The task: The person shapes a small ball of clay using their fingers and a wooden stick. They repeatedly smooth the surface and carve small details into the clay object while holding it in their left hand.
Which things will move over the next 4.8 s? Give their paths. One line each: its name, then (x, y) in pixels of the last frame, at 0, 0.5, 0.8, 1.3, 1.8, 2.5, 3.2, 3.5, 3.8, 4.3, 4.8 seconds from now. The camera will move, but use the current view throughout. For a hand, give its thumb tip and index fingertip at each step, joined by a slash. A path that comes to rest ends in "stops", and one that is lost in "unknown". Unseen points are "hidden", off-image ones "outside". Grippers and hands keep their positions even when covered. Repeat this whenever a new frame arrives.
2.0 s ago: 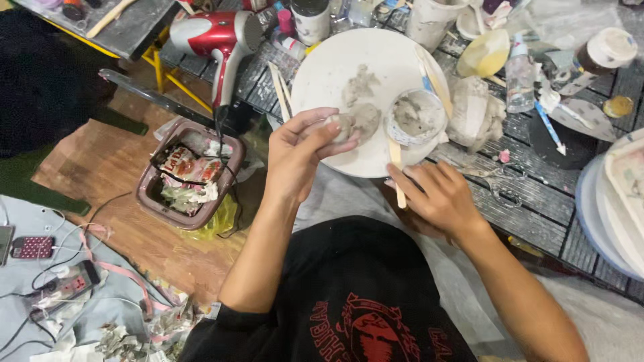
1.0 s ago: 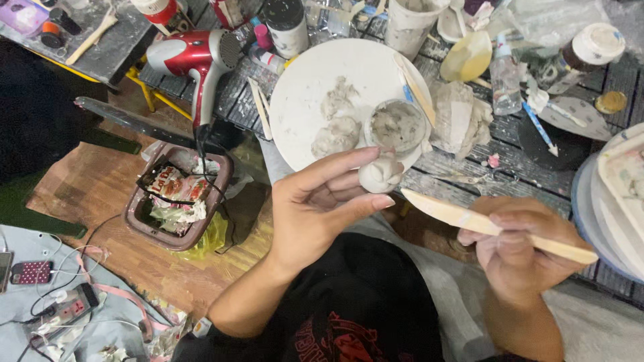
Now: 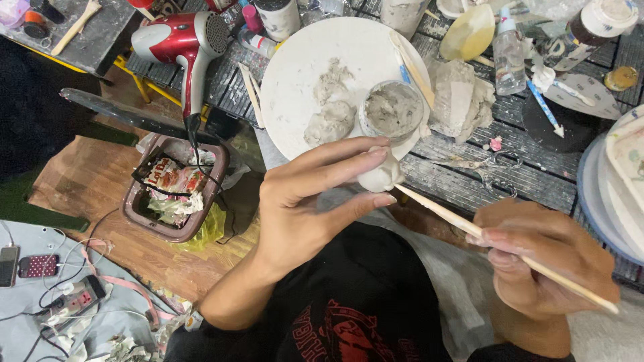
small grey clay figure: (380, 173) (395, 183) (404, 188) (426, 190) (420, 195) (426, 201) (434, 190) (431, 202) (433, 199) (443, 197) (466, 206)
wooden sculpting knife: (503, 247) (545, 264) (568, 243) (571, 221) (579, 236) (589, 281) (581, 276) (565, 291) (563, 288) (526, 315) (604, 331)
left hand: (383, 203)/(379, 157) (397, 214)/(398, 158) (399, 222)/(404, 160) (416, 216)/(432, 164) (406, 220)/(427, 169) (406, 220)/(430, 173) (429, 223)/(450, 166) (420, 242)/(446, 173) (422, 243)/(448, 171) (430, 241)/(455, 167) (452, 258)/(482, 180)
right hand: (494, 246)/(504, 234) (542, 261)/(543, 246) (610, 253)/(587, 239) (595, 214)/(562, 215) (602, 232)/(567, 232) (589, 282)/(579, 259) (639, 303)/(600, 277) (589, 303)/(566, 280) (574, 301)/(564, 276) (519, 326)/(542, 321) (603, 336)/(617, 316)

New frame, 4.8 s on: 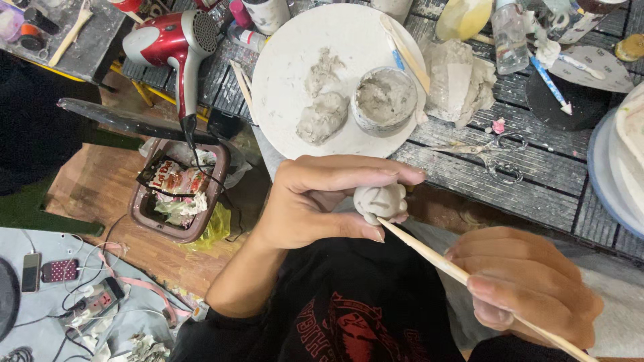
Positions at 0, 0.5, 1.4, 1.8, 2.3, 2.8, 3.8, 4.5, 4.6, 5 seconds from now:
small grey clay figure: (379, 200) (385, 207) (382, 200) (382, 202) (381, 205) (383, 204) (387, 206) (384, 195) (385, 195) (394, 198)
wooden sculpting knife: (481, 286) (486, 296) (500, 300) (496, 298) (490, 299) (484, 300) (524, 265) (499, 281) (490, 284) (499, 290)
left hand: (376, 239)/(384, 181) (378, 244)/(389, 190) (378, 236)/(391, 183) (379, 242)/(392, 188) (380, 242)/(395, 190) (384, 241)/(396, 189) (386, 243)/(394, 193) (388, 226)/(395, 182) (389, 226)/(401, 177) (401, 230)/(411, 176)
right hand: (480, 290)/(491, 275) (475, 311)/(481, 283) (484, 306)/(491, 274) (474, 302)/(485, 278) (477, 323)/(490, 296) (467, 322)/(482, 295) (522, 259)/(522, 241) (474, 303)/(485, 276) (473, 308)/(482, 279) (484, 319)/(499, 289)

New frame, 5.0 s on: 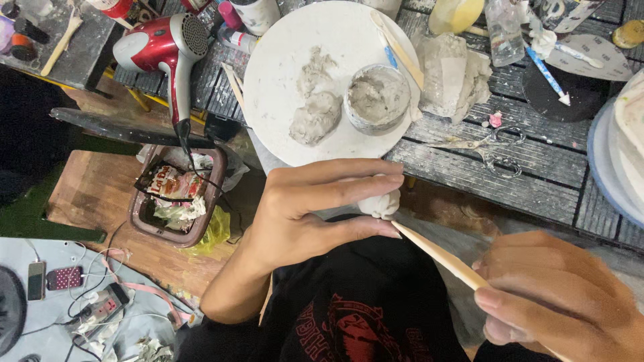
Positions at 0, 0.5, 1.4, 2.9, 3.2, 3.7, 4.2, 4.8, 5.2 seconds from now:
small grey clay figure: (378, 203) (377, 198) (401, 152) (422, 173) (414, 166) (409, 156) (407, 160) (413, 153) (403, 159)
wooden sculpting knife: (488, 292) (486, 284) (529, 199) (551, 217) (523, 231) (527, 224) (495, 237) (510, 203) (537, 203)
left hand: (387, 235)/(394, 181) (378, 230)/(384, 181) (402, 189)/(409, 137) (409, 216)/(424, 154) (405, 207)/(416, 142) (407, 187)/(415, 124) (408, 194)/(414, 132) (403, 188)/(413, 120) (399, 190)/(407, 121)
right hand: (474, 321)/(486, 291) (468, 308)/(473, 280) (523, 206)/(519, 188) (564, 233)/(545, 210) (521, 241)/(528, 231) (528, 224)/(524, 206) (501, 244)/(507, 228) (522, 213)/(517, 194) (557, 209)/(562, 186)

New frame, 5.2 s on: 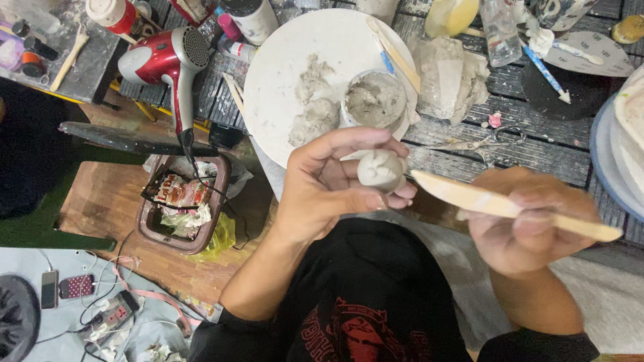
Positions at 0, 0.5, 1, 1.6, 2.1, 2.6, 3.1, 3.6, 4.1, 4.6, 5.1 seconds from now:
small grey clay figure: (380, 170) (380, 176) (380, 188) (390, 193) (408, 196) (429, 197) (424, 205) (431, 213) (439, 232) (445, 244) (448, 241)
wooden sculpting knife: (513, 208) (521, 186) (498, 245) (504, 251) (517, 253) (550, 209) (538, 205) (546, 207) (553, 213) (564, 214) (570, 208)
left hand: (378, 199)/(383, 134) (391, 201)/(395, 160) (387, 213)/(390, 175) (402, 215)/(409, 181) (415, 223)/(423, 179) (442, 221)/(439, 170) (434, 224)/(433, 179) (441, 231)/(444, 186) (447, 240)/(455, 204) (450, 255)/(453, 226) (452, 274)/(456, 229)
right hand: (531, 213)/(536, 191) (522, 193)/(522, 164) (492, 268)/(482, 239) (491, 274)/(479, 237) (519, 285)/(499, 248) (574, 212)/(568, 196) (550, 201)/(540, 189) (564, 201)/(548, 193) (573, 209)/(555, 203) (587, 206)/(559, 204) (601, 209)/(581, 196)

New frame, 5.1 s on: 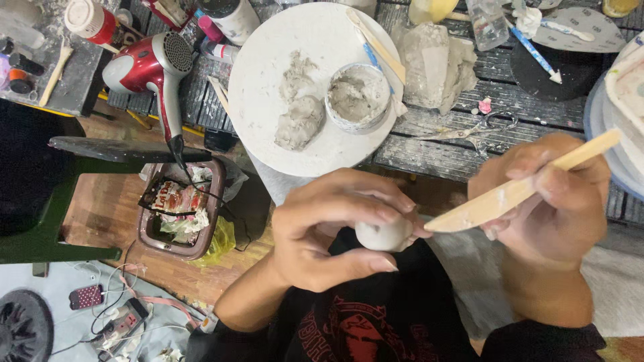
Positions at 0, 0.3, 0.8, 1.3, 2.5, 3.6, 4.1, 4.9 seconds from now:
small grey clay figure: (383, 232) (374, 220) (355, 224) (337, 232) (350, 243) (386, 247) (388, 247) (395, 245)
wooden sculpting knife: (523, 188) (521, 218) (506, 268) (504, 273) (483, 290) (511, 213) (495, 206) (518, 205)
left hand: (390, 267)/(390, 219) (369, 238)/(379, 196) (351, 241)/(362, 199) (336, 239)/(348, 211) (360, 273)/(331, 240) (399, 269)/(401, 229) (407, 271)/(401, 231) (406, 276)/(392, 240)
right hand: (555, 187)/(534, 175) (522, 231)/(513, 215) (486, 278)/(493, 262) (495, 284)/(500, 267) (484, 298)/(487, 283) (520, 205)/(498, 202) (507, 193)/(489, 195) (531, 191)/(508, 191)

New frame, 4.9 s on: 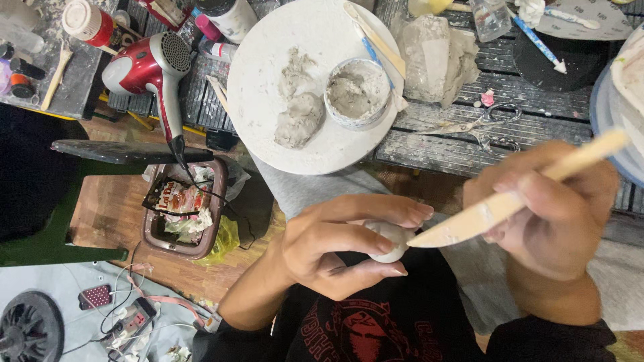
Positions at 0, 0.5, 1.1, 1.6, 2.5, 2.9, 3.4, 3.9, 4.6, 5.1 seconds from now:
small grey clay figure: (388, 241) (364, 190) (342, 186) (341, 197) (332, 206) (335, 211) (330, 228) (329, 223) (331, 225) (337, 223)
wooden sculpting knife: (518, 197) (519, 183) (468, 179) (472, 183) (472, 203) (474, 206) (471, 202) (468, 205) (479, 215) (468, 207)
left hand: (401, 274)/(385, 237) (376, 215)/(370, 179) (352, 207)/(349, 193) (349, 215)/(349, 207) (333, 224)/(340, 217) (334, 226)/(340, 222) (338, 220)/(335, 203) (334, 216)/(334, 198) (330, 234)/(334, 214) (334, 236)/(343, 208)
right hand: (532, 182)/(508, 182) (539, 172)/(525, 165) (471, 169)/(460, 164) (481, 181)/(469, 174) (476, 196)/(458, 192) (489, 201)/(475, 187) (482, 191)/(468, 182) (475, 198)/(464, 189) (497, 207)/(477, 202) (505, 216)/(466, 192)

